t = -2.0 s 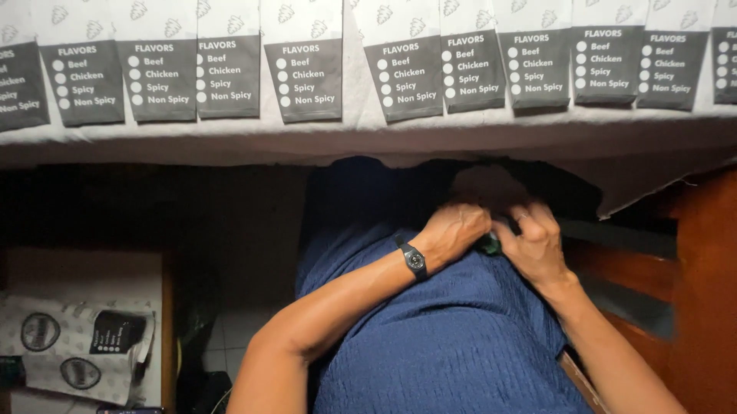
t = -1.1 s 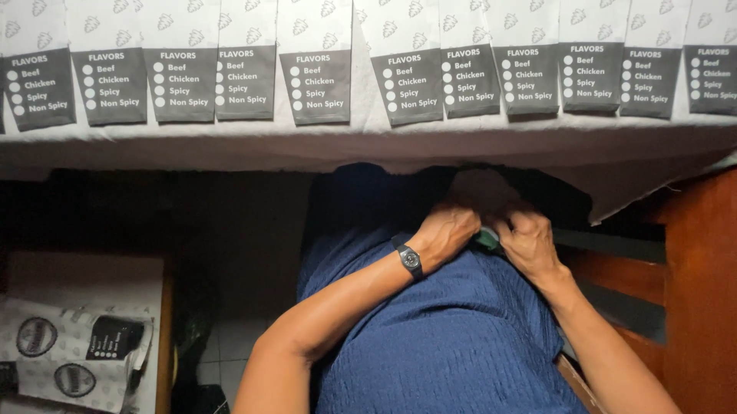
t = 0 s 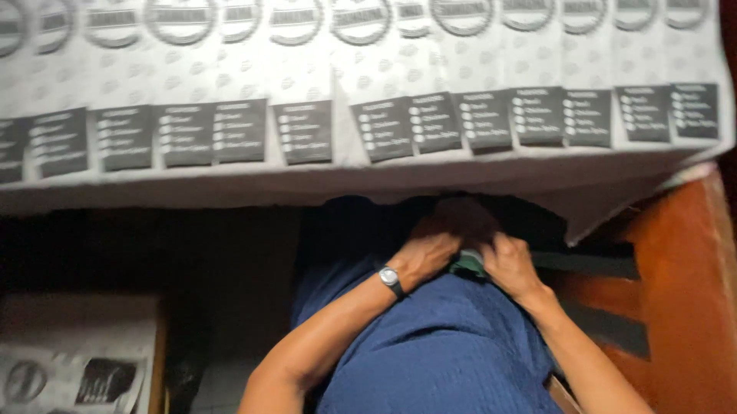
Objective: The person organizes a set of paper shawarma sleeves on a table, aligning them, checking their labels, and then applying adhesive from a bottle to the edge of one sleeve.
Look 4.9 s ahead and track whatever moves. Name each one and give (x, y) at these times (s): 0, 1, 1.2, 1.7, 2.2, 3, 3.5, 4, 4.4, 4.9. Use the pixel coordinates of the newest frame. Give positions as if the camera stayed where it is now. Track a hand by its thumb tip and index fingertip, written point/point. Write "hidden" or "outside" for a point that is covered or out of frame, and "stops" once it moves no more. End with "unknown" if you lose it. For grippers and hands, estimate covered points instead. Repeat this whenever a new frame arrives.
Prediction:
stack of folded shawarma sleeves: (363, 58) (363, 58) (350, 64) (347, 66) (355, 58) (351, 42) outside outside outside (373, 33)
green and white cloth: (469, 261) (465, 277) stops
left hand: (462, 246)/(476, 227) outside (15, 46)/outside (170, 16)/(100, 5) (311, 114)/(210, 3) (338, 14)/outside outside/(266, 4) outside outside (253, 58)/outside
right hand: (482, 246)/(487, 248) (688, 47)/(718, 23) (642, 36)/(702, 2) (482, 62)/(527, 13) (417, 88)/outside (370, 37)/(371, 23) (380, 4)/outside (437, 22)/outside (435, 83)/outside (482, 61)/(519, 19)

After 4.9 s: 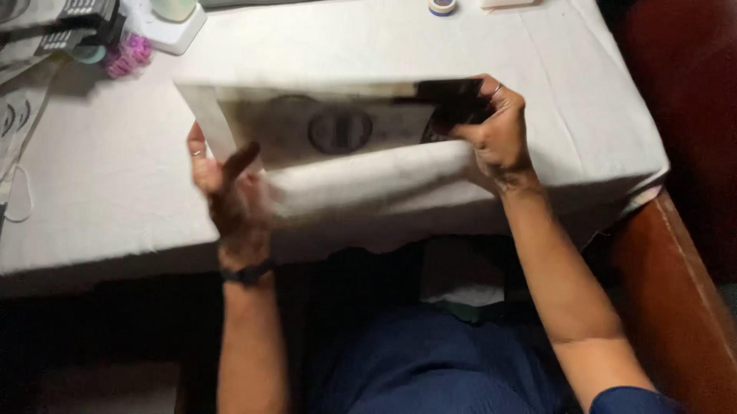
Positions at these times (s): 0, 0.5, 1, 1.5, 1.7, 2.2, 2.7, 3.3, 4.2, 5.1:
stack of folded shawarma sleeves: (340, 121) (355, 182) (359, 168) (359, 185) (357, 186) (352, 186) (350, 185) (350, 185) (352, 182) (351, 175)
left hand: (255, 147)/(198, 112) (297, 163)/(261, 119) (320, 142)/(289, 90) (296, 125)/(294, 100) (299, 123)/(296, 102) (292, 135)/(285, 105) (292, 130)/(287, 104) (291, 129)/(286, 105) (303, 127)/(289, 95) (303, 124)/(291, 98)
right hand: (430, 128)/(451, 97) (495, 89)/(485, 72) (491, 95)/(486, 90) (498, 122)/(498, 118) (490, 123)/(491, 116) (486, 119)/(491, 106) (486, 124)/(491, 110) (491, 115)/(491, 106) (491, 116)/(487, 107) (493, 112)/(493, 105)

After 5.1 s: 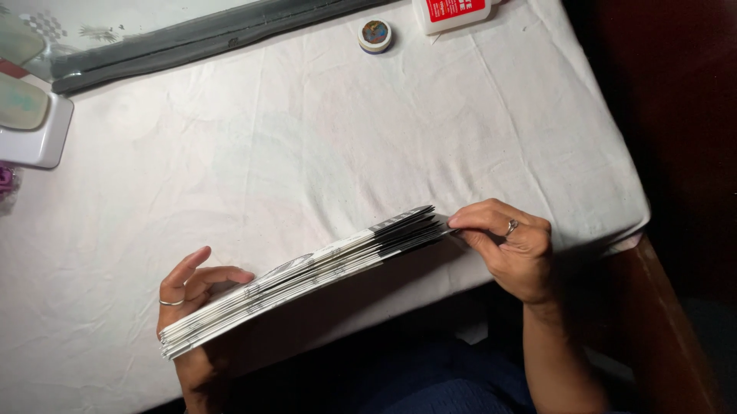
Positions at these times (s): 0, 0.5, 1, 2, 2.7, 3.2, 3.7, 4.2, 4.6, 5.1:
stack of folded shawarma sleeves: (305, 279) (303, 278) (308, 283) (306, 282) (311, 281) (315, 295) (316, 296) outside outside outside
left hand: (227, 295)/(205, 253) (228, 295)/(206, 254) (220, 298)/(208, 254) (225, 295)/(209, 253) (266, 316)/(222, 278) (230, 315)/(207, 278) (246, 318)/(221, 282) outside/(221, 412) outside outside
right hand: (452, 227)/(451, 225) (446, 213)/(445, 207) (447, 220)/(445, 218) (448, 219)/(447, 213) (437, 258)/(428, 198) (448, 258)/(448, 188) (457, 249)/(435, 244) (458, 364)/(452, 316) outside outside

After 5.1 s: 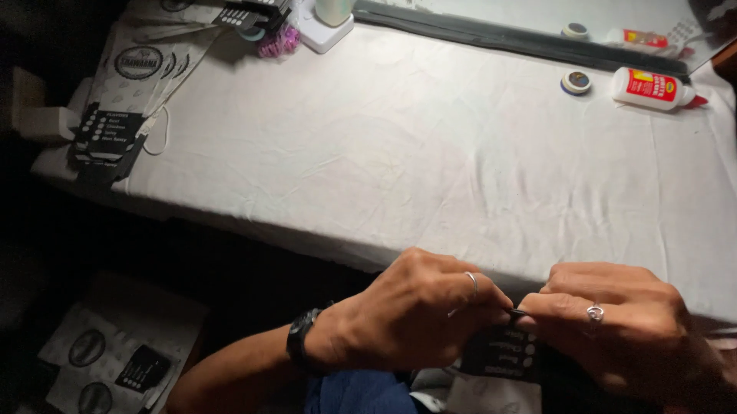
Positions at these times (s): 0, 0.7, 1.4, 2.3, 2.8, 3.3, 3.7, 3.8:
stack of folded shawarma sleeves: (497, 362) (449, 353) (407, 286) (340, 188) hidden hidden hidden hidden
pile of shawarma sleeves with open flaps: (132, 90) (132, 90) (132, 90) (132, 90) (143, 89) (173, 115) (172, 125) (185, 130)
paper shawarma sleeve: hidden hidden hidden (90, 75) (128, 78) (205, 102) (336, 129) (357, 133)
paper shawarma sleeve: hidden hidden hidden hidden hidden hidden (264, 127) (297, 132)
left hand: (502, 311)/(505, 306) (453, 333)/(465, 334) (418, 271)/(405, 235) (274, 189)/(267, 162) (126, 109)/(103, 85) (216, 143)/(190, 116) (350, 175)/(317, 142) (379, 182)/(348, 146)
right hand: (529, 321)/(521, 320) (478, 338)/(476, 338) (439, 265)/(415, 234) (440, 179)/(427, 171) unknown

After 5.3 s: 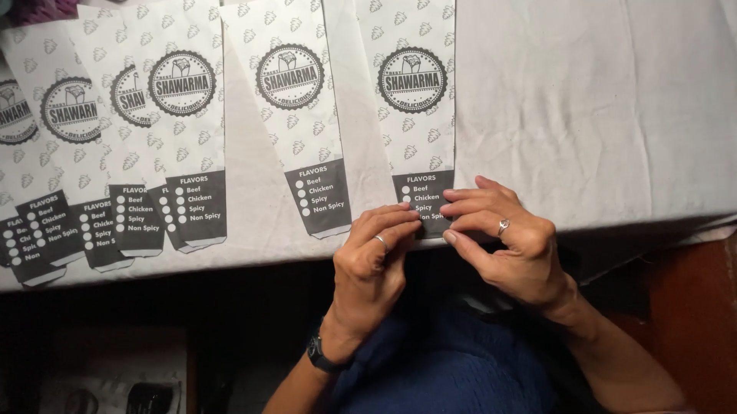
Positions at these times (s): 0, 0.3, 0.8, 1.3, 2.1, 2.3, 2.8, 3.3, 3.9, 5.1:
paper shawarma sleeve: (415, 115) (405, 123) (512, 101) (525, 94) (525, 94) (533, 94) (525, 96) (552, 97) stops
paper shawarma sleeve: (296, 115) (296, 115) (393, 109) (413, 112) (416, 113) (444, 105) (461, 108) stops
paper shawarma sleeve: (184, 121) (184, 121) (184, 121) (184, 121) (184, 121) (184, 121) (184, 121) (378, 95) (402, 100) (405, 114)
paper shawarma sleeve: hidden hidden hidden hidden hidden hidden hidden (261, 142) (280, 156) (330, 124)
left hand: (415, 228)/(420, 226) (411, 233)/(419, 231) (405, 236)/(420, 196) (422, 239)/(418, 226) (413, 227)/(432, 206) (449, 227)/(466, 199) (219, 206)/(199, 166) (430, 195)/(378, 141) (396, 208)/(391, 171) (414, 231)/(414, 231)
right hand: (443, 229)/(450, 230) (425, 231)/(416, 218) (519, 205)/(508, 191) (434, 246)/(433, 228) (501, 210)/(494, 207) (523, 205)/(527, 187) (511, 213)/(509, 198) (508, 218)/(500, 204) (504, 212)/(493, 204) (438, 229)/(441, 230)

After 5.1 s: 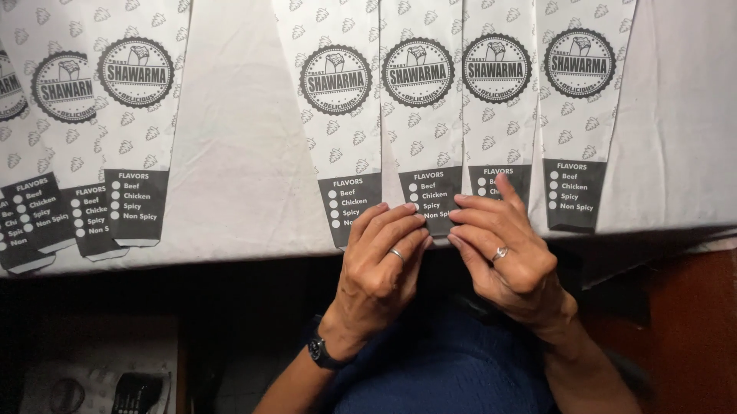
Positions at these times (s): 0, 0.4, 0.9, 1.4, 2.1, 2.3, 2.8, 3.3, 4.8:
paper shawarma sleeve: (497, 109) (497, 109) (520, 103) (512, 104) stops
paper shawarma sleeve: (421, 112) (423, 111) (446, 107) stops
paper shawarma sleeve: (340, 118) (340, 118) (340, 118) (381, 109) (368, 114) stops
paper shawarma sleeve: (136, 112) (136, 112) (136, 112) (136, 112) (136, 112) (136, 112) (146, 108) (280, 110) (299, 124)
paper shawarma sleeve: (75, 124) (75, 124) (75, 124) (75, 124) (75, 124) (75, 124) (70, 137) (154, 139) (154, 139)
left hand: (427, 234)/(426, 234) (420, 231)/(436, 213) (432, 235)/(454, 212) (377, 218)/(379, 193) (372, 242)/(371, 234) (363, 230)/(366, 228) (182, 197)/(137, 163) (391, 214)/(299, 163) (289, 236)/(289, 234)
right hand: (451, 233)/(455, 235) (493, 225)/(488, 219) (509, 217)/(506, 203) (443, 230)/(440, 219) (390, 241)/(392, 240) (391, 234)/(391, 242) (395, 241)/(378, 237) (400, 241)/(382, 231) (323, 238)/(321, 243)

